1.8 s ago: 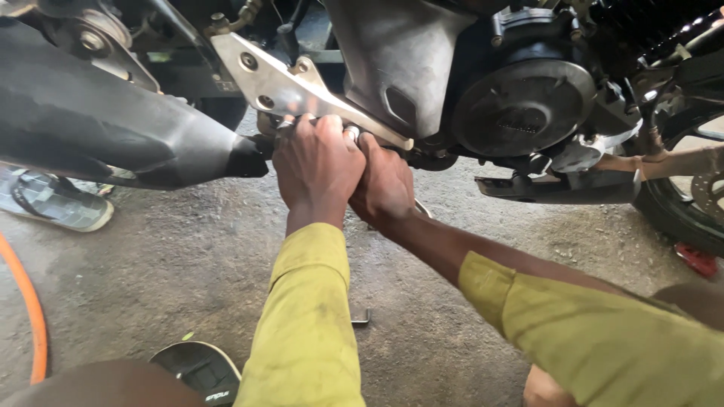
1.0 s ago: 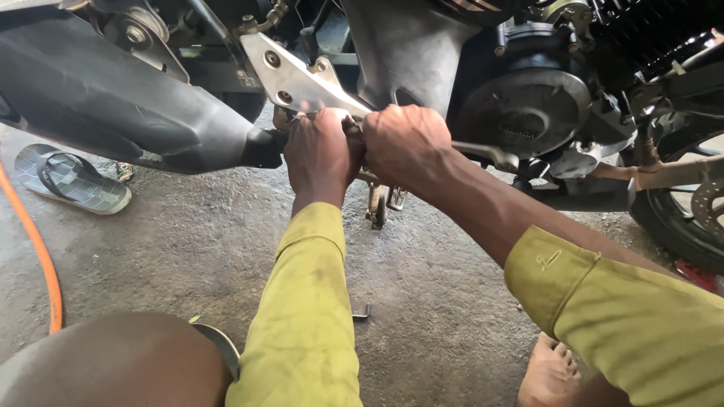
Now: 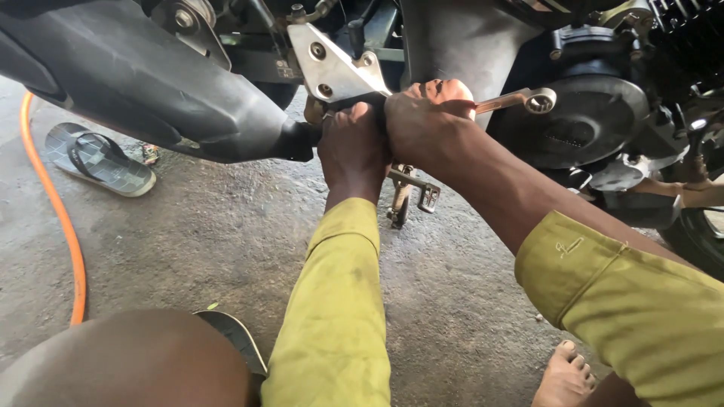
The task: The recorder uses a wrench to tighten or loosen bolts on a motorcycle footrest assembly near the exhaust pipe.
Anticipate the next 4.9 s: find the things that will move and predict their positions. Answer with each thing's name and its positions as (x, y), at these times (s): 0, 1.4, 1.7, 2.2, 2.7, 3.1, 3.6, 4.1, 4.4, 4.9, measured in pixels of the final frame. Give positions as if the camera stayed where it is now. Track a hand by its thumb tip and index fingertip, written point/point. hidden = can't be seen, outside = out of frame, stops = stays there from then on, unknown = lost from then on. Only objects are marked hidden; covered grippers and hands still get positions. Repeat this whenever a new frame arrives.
silver offset ring wrench: (469, 110) (427, 166) (449, 169) (432, 174) (435, 172) (450, 173) (476, 142) (478, 143) (475, 175) (438, 176)
left hand: (376, 126)/(369, 124) (397, 125)/(380, 129) (394, 128)/(387, 136) (404, 133)/(384, 134) (406, 134)/(390, 137) (409, 141)/(393, 143) (398, 124)/(384, 143) (384, 132)/(378, 135) (393, 128)/(386, 127) (405, 134)/(395, 134)
right hand: (397, 136)/(410, 127) (403, 160)/(408, 155) (415, 154)/(420, 158) (406, 155)/(405, 156) (406, 149)/(405, 152) (421, 157)/(420, 158) (402, 153)/(411, 146) (407, 147)/(412, 141) (415, 153)/(423, 156) (416, 162)/(418, 160)

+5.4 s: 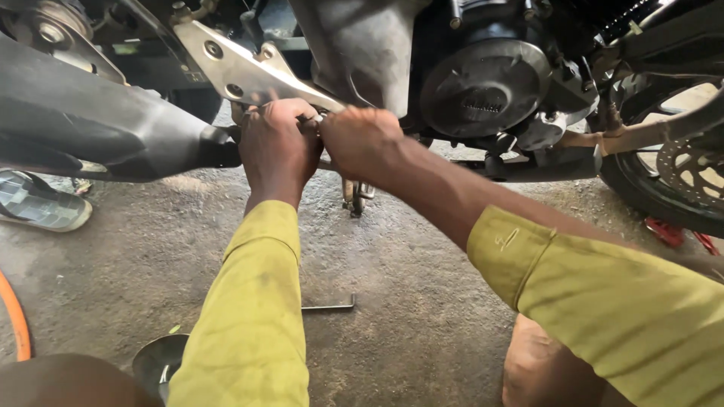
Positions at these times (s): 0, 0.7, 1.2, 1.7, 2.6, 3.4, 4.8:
silver offset ring wrench: (379, 141) (387, 98) (381, 98) (386, 150) (396, 125) (397, 125) (393, 135)
left hand: (307, 110)/(312, 121) (306, 118)/(300, 123) (300, 119)/(300, 116) (300, 123)/(297, 120) (287, 113)/(291, 118) (295, 118)/(294, 122) (318, 119)/(301, 125)
right hand: (338, 139)/(337, 137) (325, 114)/(332, 120) (332, 131)/(333, 128) (337, 137)/(332, 131) (334, 130)/(339, 131) (343, 129)/(352, 126) (374, 157)/(410, 154)

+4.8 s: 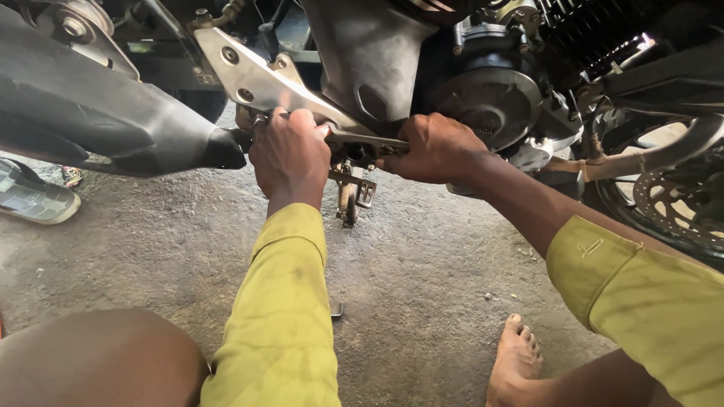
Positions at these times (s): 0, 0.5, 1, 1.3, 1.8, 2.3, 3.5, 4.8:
silver offset ring wrench: (398, 145) (403, 148) (404, 149) (403, 151) (396, 152) (406, 147) (231, 84) (225, 80)
left hand: (327, 125)/(310, 129) (328, 126)/(288, 122) (333, 127)/(297, 131) (336, 128)/(298, 128) (331, 135)/(300, 131) (323, 127)/(300, 137) (302, 131)/(289, 126) (304, 109)/(262, 104)
right hand: (379, 165)/(413, 164) (380, 170)/(398, 166) (384, 172)/(403, 168) (385, 174)/(401, 164) (390, 171)/(411, 159) (399, 171)/(423, 163) (247, 116)/(256, 97) unknown

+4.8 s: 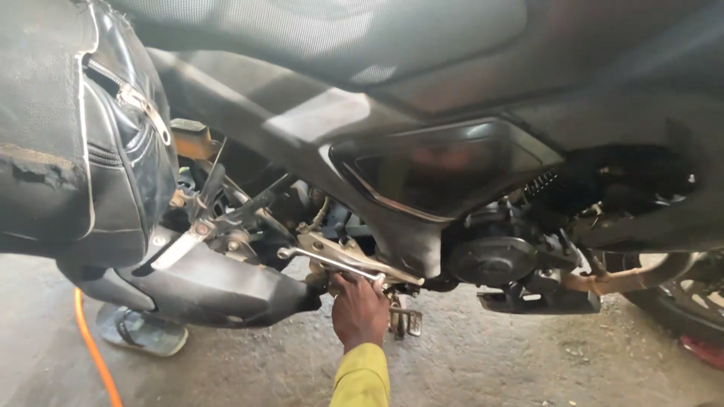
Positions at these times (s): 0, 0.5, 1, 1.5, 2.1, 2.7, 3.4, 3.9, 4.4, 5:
silver offset ring wrench: (331, 262) (347, 258) (337, 271) (342, 260) (345, 258) (362, 260) (451, 307) (483, 322) (459, 293) (449, 279)
left hand: (378, 280)/(351, 274) (392, 288)/(365, 284) (387, 294)/(357, 291) (390, 287)/(372, 272) (395, 301)/(374, 284) (394, 297)/(375, 272) (397, 303)/(371, 264) (392, 291)/(366, 269) (401, 310)/(382, 273) (392, 291)/(380, 281)

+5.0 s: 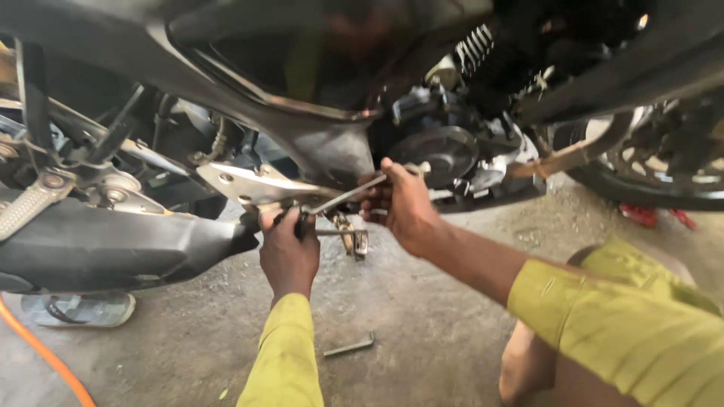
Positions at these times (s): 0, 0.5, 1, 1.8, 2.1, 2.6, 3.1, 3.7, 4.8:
silver offset ring wrench: (368, 187) (371, 186) (366, 189) (306, 183) (268, 205) (365, 189) (369, 199) (244, 184) (364, 189)
left hand: (314, 216)/(300, 210) (312, 211)/(301, 208) (310, 209)/(298, 211) (304, 210)/(291, 208) (300, 206)/(283, 213) (308, 207)/(285, 211) (310, 208)/(282, 212) (302, 202)/(267, 216) (307, 223)/(297, 208)
right hand: (387, 162)/(364, 183) (395, 162)/(369, 182) (388, 166)/(367, 185) (304, 196)/(308, 181) (267, 216)/(279, 213) (369, 169)/(348, 191) (362, 193)/(359, 206) (278, 226)/(275, 185) (338, 186)/(332, 184)

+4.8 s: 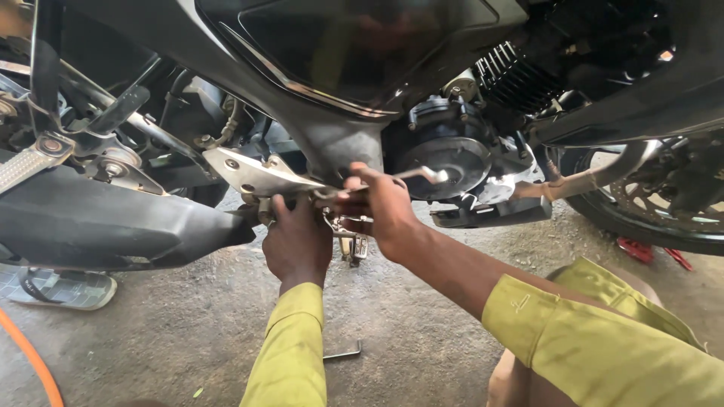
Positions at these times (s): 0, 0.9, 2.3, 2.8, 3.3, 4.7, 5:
silver offset ring wrench: (379, 183) (374, 197) (378, 196) (313, 176) (325, 180) (370, 184) (387, 182)
left hand: (316, 212)/(307, 196) (308, 202)/(301, 202) (314, 202)/(306, 201) (323, 207)/(307, 195) (325, 197)/(284, 171) (329, 202)/(311, 190) (327, 204)/(325, 189)
right hand: (354, 177)/(346, 174) (363, 191)/(353, 197) (383, 183)/(372, 201) (303, 190)/(318, 185) (311, 177)/(319, 181) (369, 164)/(360, 183) (400, 162)/(378, 179)

